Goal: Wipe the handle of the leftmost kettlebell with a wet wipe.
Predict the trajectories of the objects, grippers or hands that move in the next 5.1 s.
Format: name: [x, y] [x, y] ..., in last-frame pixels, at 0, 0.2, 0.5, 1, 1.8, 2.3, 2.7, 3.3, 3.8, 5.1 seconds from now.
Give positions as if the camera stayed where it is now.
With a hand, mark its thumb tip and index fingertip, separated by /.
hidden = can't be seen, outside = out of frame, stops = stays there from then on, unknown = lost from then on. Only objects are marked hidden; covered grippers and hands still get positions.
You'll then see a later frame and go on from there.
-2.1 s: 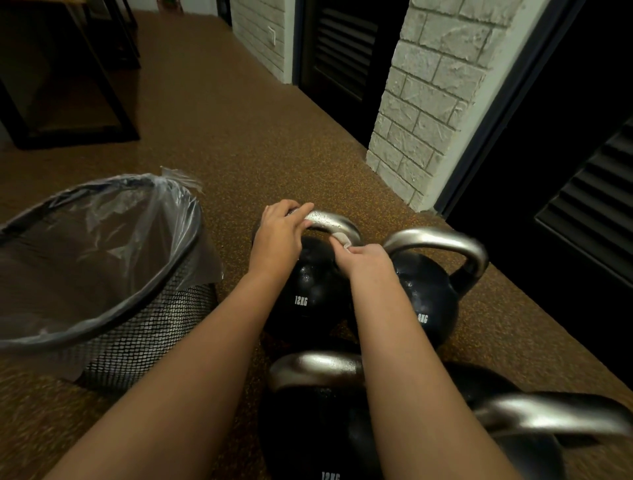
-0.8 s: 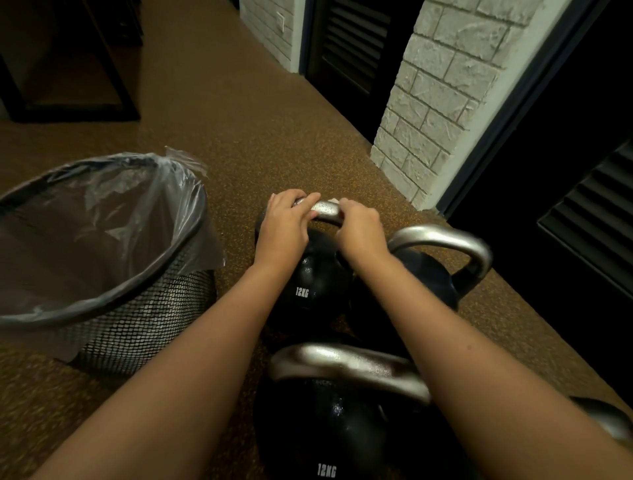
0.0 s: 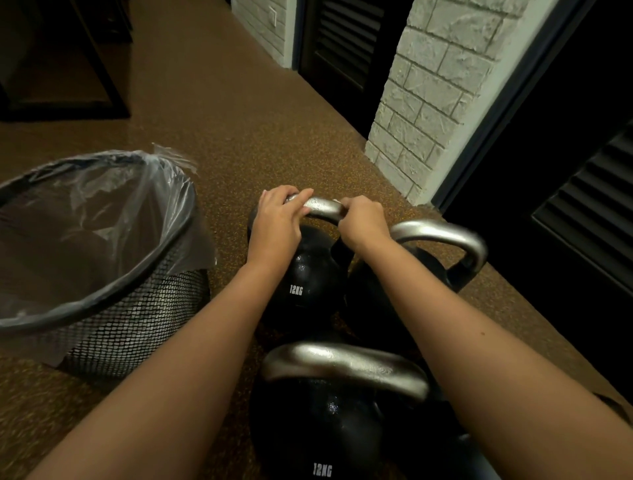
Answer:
white wet wipe: [335, 201] [338, 202] [326, 198] [341, 204] [338, 202] [337, 201] [327, 198] [336, 201] [335, 216] [354, 226]
left hand: [301, 208]/[307, 191] [301, 209]/[308, 192] [301, 208]/[308, 191] [302, 209]/[308, 192] [302, 208]/[308, 190] [292, 216]/[291, 186] [289, 213]/[290, 188] stops
right hand: [349, 217]/[339, 207] [355, 238]/[338, 198] [343, 229]/[331, 195] [355, 249]/[336, 205] [353, 241]/[333, 195] [355, 218]/[334, 203] [346, 214]/[329, 195] [359, 238]/[333, 195] [355, 255]/[326, 217] [356, 234]/[353, 214]

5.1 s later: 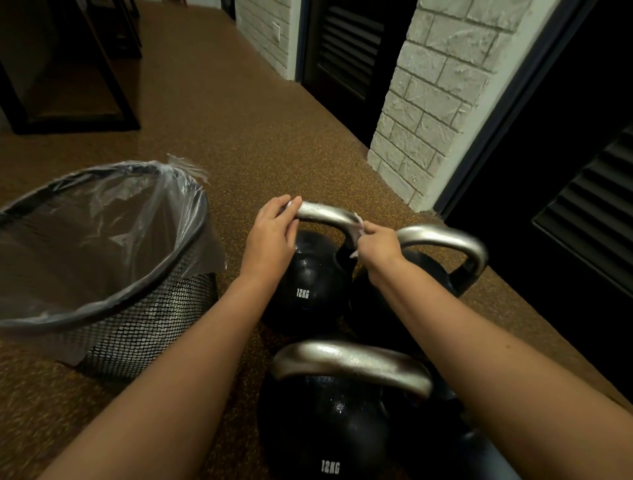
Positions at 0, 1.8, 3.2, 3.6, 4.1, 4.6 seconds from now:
white wet wipe: [358, 232] [350, 200] [320, 220] [314, 203] stops
left hand: [293, 219]/[296, 195] [279, 226]/[293, 194] stops
right hand: [360, 239]/[357, 220] [362, 216]/[354, 200] [338, 253]/[324, 235] [341, 235]/[314, 200] [336, 217]/[318, 202] [336, 219]/[325, 188]

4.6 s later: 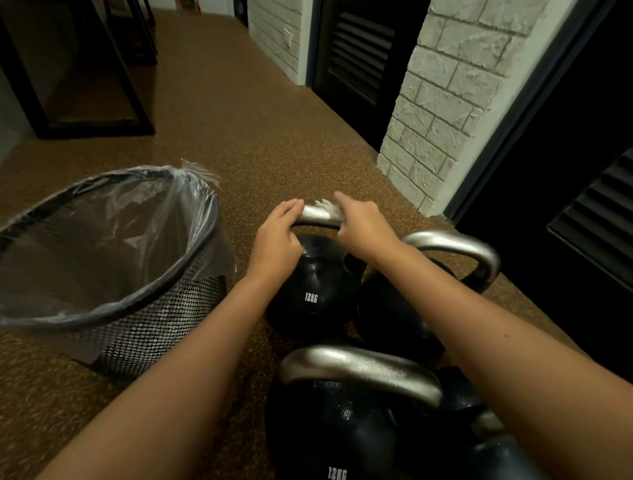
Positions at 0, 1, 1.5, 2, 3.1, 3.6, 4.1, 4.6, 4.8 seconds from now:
white wet wipe: [326, 207] [306, 209] [307, 214] [296, 213] [308, 203] [306, 203] [301, 206] [298, 203] [294, 204]
left hand: [284, 230]/[299, 197] [329, 233]/[325, 205] [309, 222]/[309, 199] [302, 226]/[307, 205] [306, 199]/[311, 207] [302, 207]/[308, 200] [314, 219]/[317, 208] [298, 212]/[301, 202] [290, 206]/[295, 203]
right hand: [346, 223]/[335, 193] [357, 227]/[351, 191] [354, 238]/[343, 200] [353, 241]/[343, 200] [350, 242]/[342, 199] stops

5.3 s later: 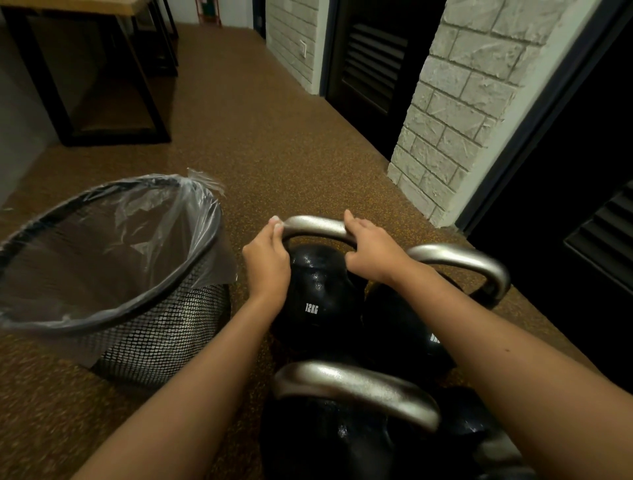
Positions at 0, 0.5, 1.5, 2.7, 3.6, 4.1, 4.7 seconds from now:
white wet wipe: [276, 221] [269, 227] [280, 219] [312, 245] [293, 242] [335, 238] [325, 214]
left hand: [277, 226]/[281, 224] [272, 230]/[275, 230] [292, 233]/[289, 213] [299, 238]/[306, 242] [280, 236]/[288, 239] [324, 229]/[331, 233] [312, 257]/[333, 229]
right hand: [348, 254]/[345, 206] [347, 255]/[345, 207] [347, 255]/[346, 207] [349, 255]/[345, 207] [336, 241]/[345, 209] [342, 224]/[343, 211] [344, 223]/[345, 211]

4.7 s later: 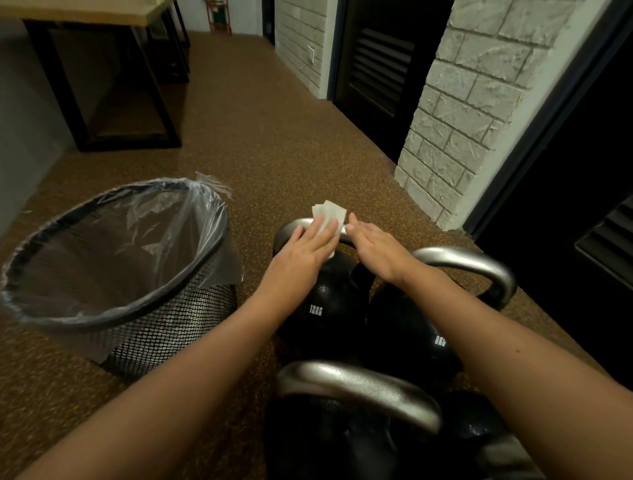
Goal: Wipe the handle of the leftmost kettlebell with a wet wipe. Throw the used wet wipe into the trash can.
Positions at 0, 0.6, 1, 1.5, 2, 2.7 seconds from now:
white wet wipe: [329, 217] [289, 211] [302, 212] [276, 231] [333, 245] [185, 232]
left hand: [316, 258]/[337, 231] [298, 224]/[303, 211] [319, 232]/[326, 217] [293, 222]/[290, 217] [316, 212]/[323, 221] [100, 196]/[100, 189]
right hand: [348, 226]/[349, 213] [346, 226]/[348, 212] [349, 226]/[349, 212] [349, 213]/[349, 221] [346, 181]/[344, 196] [174, 213]/[175, 213]

